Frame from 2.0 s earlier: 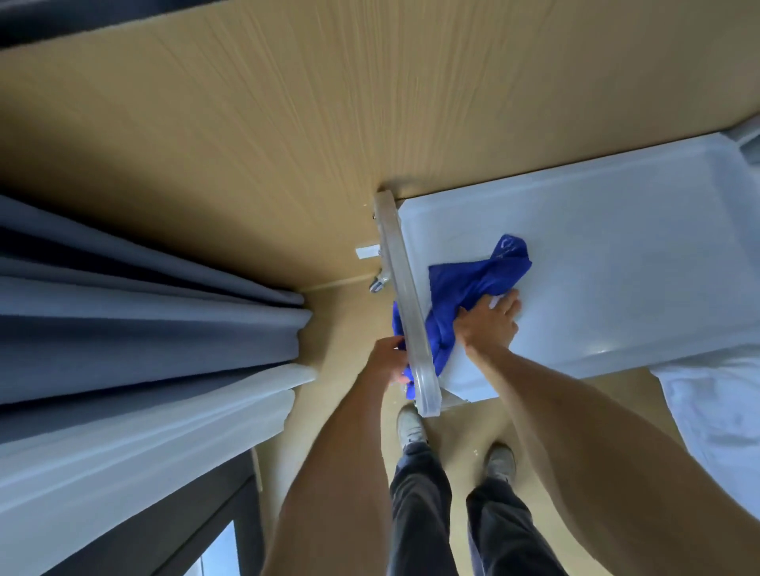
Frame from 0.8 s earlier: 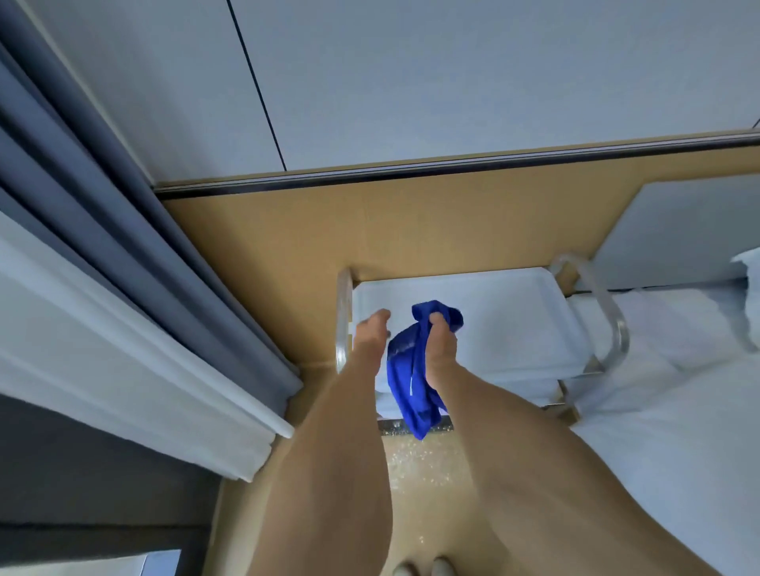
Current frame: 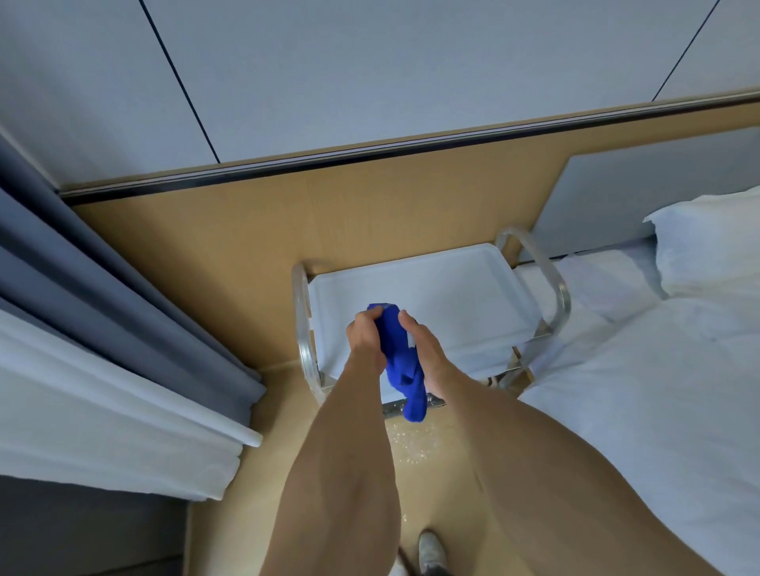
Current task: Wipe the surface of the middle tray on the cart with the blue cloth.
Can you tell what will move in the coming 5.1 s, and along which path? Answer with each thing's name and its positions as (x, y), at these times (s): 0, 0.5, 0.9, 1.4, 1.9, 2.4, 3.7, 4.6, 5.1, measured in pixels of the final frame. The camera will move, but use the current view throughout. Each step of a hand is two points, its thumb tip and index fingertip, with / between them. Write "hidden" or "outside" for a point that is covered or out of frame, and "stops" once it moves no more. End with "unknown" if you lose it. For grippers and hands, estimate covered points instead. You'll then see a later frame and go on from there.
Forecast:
blue cloth: (399, 356) (409, 408) (410, 438) (408, 403) (424, 396) (408, 400) (341, 406) (329, 397) (418, 373)
left hand: (384, 317)/(391, 318) (388, 368)/(386, 376) (403, 410)/(404, 422) (404, 389)/(402, 401) (401, 384)/(404, 382) (390, 378)/(390, 390) (310, 405)/(313, 393) (323, 400)/(320, 400) (359, 389)/(355, 385)
right hand: (395, 312)/(389, 331) (400, 381)/(406, 385) (407, 415)/(408, 415) (409, 379)/(409, 384) (435, 375)/(436, 382) (412, 383)/(414, 386) (348, 392)/(351, 385) (335, 398)/(326, 382) (436, 377)/(430, 360)

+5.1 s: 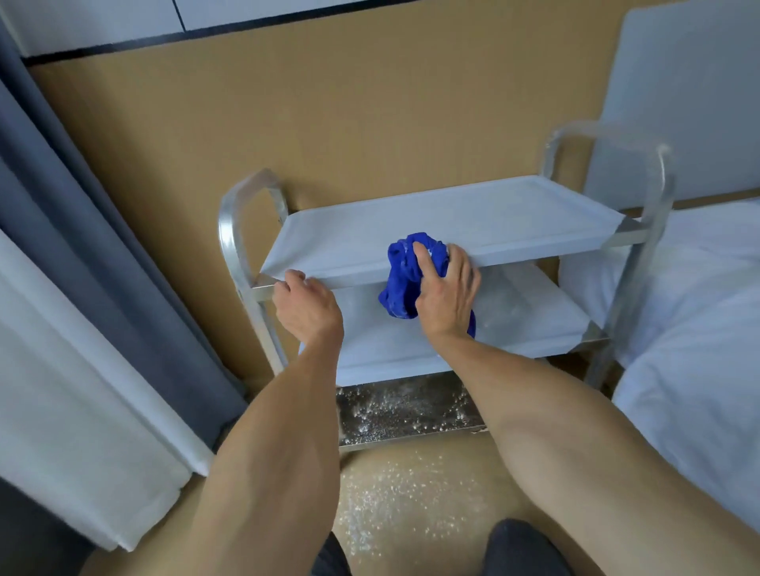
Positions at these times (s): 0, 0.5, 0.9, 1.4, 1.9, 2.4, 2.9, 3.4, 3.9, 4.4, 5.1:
blue cloth: (410, 276) (616, 234) (403, 299) (348, 369) (313, 355) (376, 339) (469, 332) (525, 316) (448, 326) (582, 307) (556, 302)
left hand: (304, 281)/(302, 281) (360, 273)/(362, 280) (358, 275)/(359, 283) (267, 375)/(257, 371) (271, 339)/(264, 345) (274, 341)/(263, 346) (354, 372)/(347, 364) (401, 390)/(365, 371) (401, 395)/(369, 371) (398, 390)/(371, 365) (403, 390)/(379, 370)
right hand: (442, 289)/(427, 246) (630, 208)/(653, 223) (416, 304)/(418, 282) (365, 340)/(360, 324) (302, 357)/(308, 324) (367, 364)/(368, 338) (446, 336)/(458, 318) (510, 328)/(520, 305) (436, 348)/(440, 322) (557, 316)/(581, 294) (538, 315)/(556, 290)

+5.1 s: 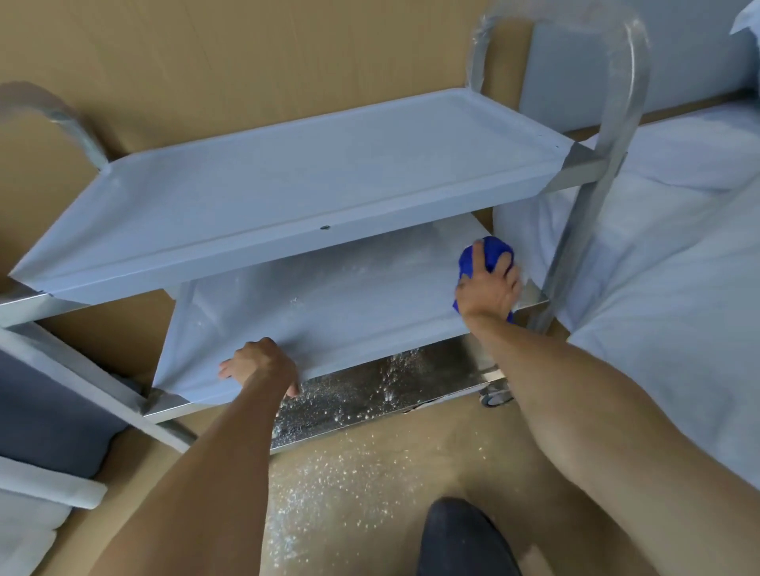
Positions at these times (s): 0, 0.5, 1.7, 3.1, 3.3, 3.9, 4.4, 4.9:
blue cloth: (487, 261) (373, 295) (254, 314) (328, 313) (414, 296) (186, 363) (379, 316) (568, 279)
three-tier metal cart: (323, 226) (323, 226) (283, 238) (334, 227) (345, 221) (338, 224) (366, 215) (376, 209)
left hand: (298, 401)/(267, 376) (291, 395)/(265, 382) (102, 377)/(122, 407) (104, 385)/(117, 399) (116, 384)/(137, 396) (121, 384)/(145, 393) (251, 383)/(248, 383) (309, 356)/(309, 366)
right hand: (466, 279)/(486, 246) (356, 323)/(365, 288) (251, 330)/(250, 295) (326, 340)/(325, 304) (404, 312)/(416, 280) (186, 415)/(173, 375) (374, 362)/(372, 314) (539, 317)/(569, 287)

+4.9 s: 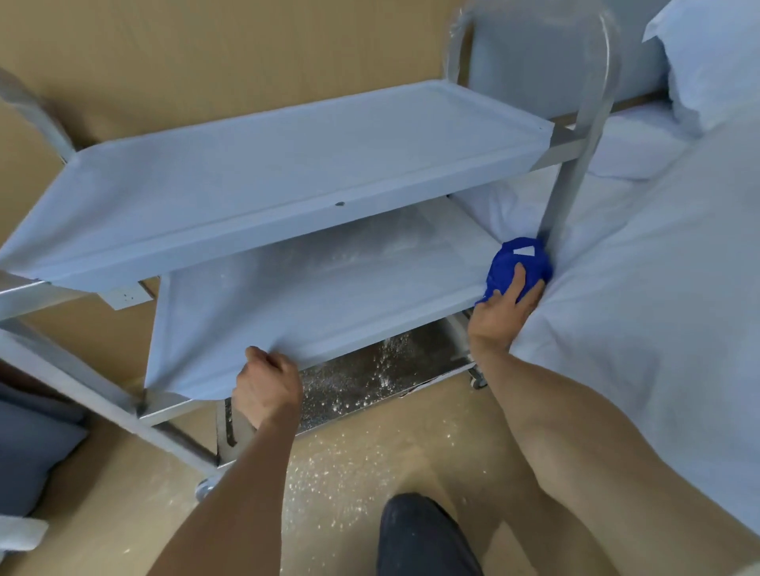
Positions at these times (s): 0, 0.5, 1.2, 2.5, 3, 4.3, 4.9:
blue cloth: (518, 265) (412, 314) (492, 286) (269, 346) (449, 291) (332, 365) (366, 525)
left hand: (269, 356)/(269, 366) (238, 386)/(242, 387) (321, 350)/(324, 359) (48, 448)/(91, 450) (207, 420)/(217, 427) (218, 386)/(214, 393) (288, 420)/(243, 444)
right hand: (494, 303)/(519, 272) (371, 342)/(401, 331) (473, 304)/(505, 298) (207, 444)/(208, 412) (414, 341)/(437, 317) (313, 415)/(330, 400) (319, 543)/(312, 492)

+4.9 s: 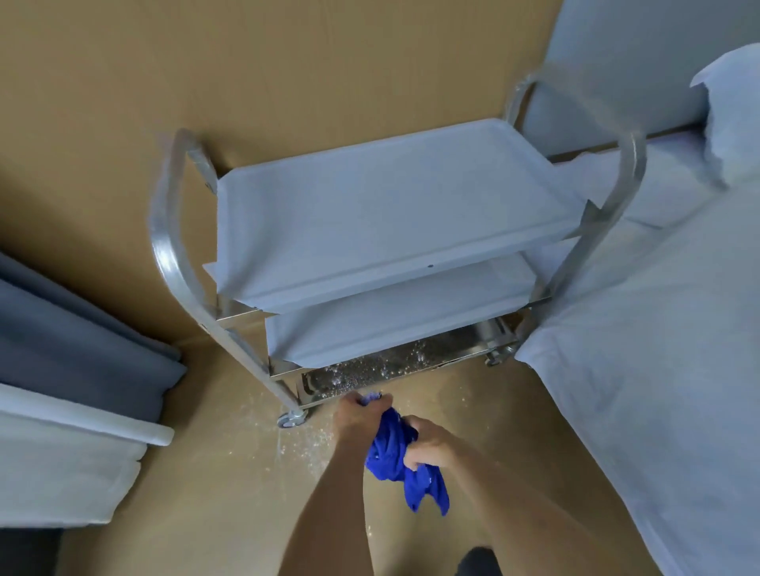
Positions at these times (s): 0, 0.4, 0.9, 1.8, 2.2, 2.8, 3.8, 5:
blue cloth: (398, 455) (397, 428) (381, 201) (383, 289) (412, 304) stops
three-tier metal cart: (398, 238) (398, 238) (398, 238) (398, 238) (398, 238) (399, 224) (401, 289) (348, 406)
left hand: (391, 398)/(369, 411) (415, 305)/(383, 295) outside (332, 128)/(333, 127) (219, 104)/(213, 91) (140, 164)/(156, 167) (120, 356)/(121, 370) outside
right hand: (410, 465)/(400, 438) (390, 371)/(389, 357) outside (387, 142)/(382, 144) (296, 152)/(293, 159) (139, 216)/(143, 216) (185, 500)/(170, 484) outside

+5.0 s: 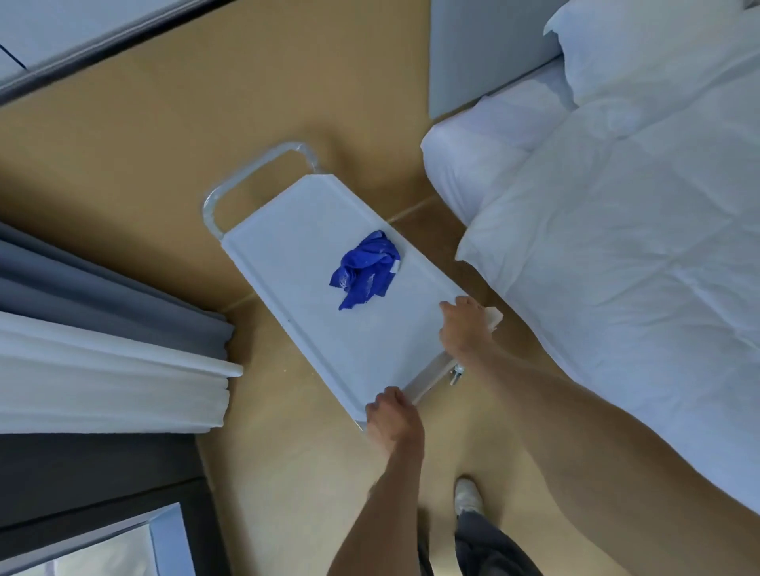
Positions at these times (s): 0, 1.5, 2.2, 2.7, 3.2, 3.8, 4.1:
blue cloth: (367, 268) (391, 273) (399, 279) (379, 312) (361, 260) (352, 246) (355, 240)
three-tier metal cart: (350, 297) (325, 255) (314, 220) (322, 219) stops
left hand: (392, 401)/(406, 401) (341, 263)/(303, 238) (335, 224)/(316, 216) (325, 296)/(319, 289) (331, 281)/(330, 284) (326, 293)/(325, 295) (338, 285)/(332, 285)
right hand: (446, 320)/(445, 304) (346, 256)/(350, 219) (375, 267)/(370, 231) (359, 296)/(358, 271) (354, 281)/(354, 256) (337, 272)/(346, 256) (354, 267)/(357, 253)

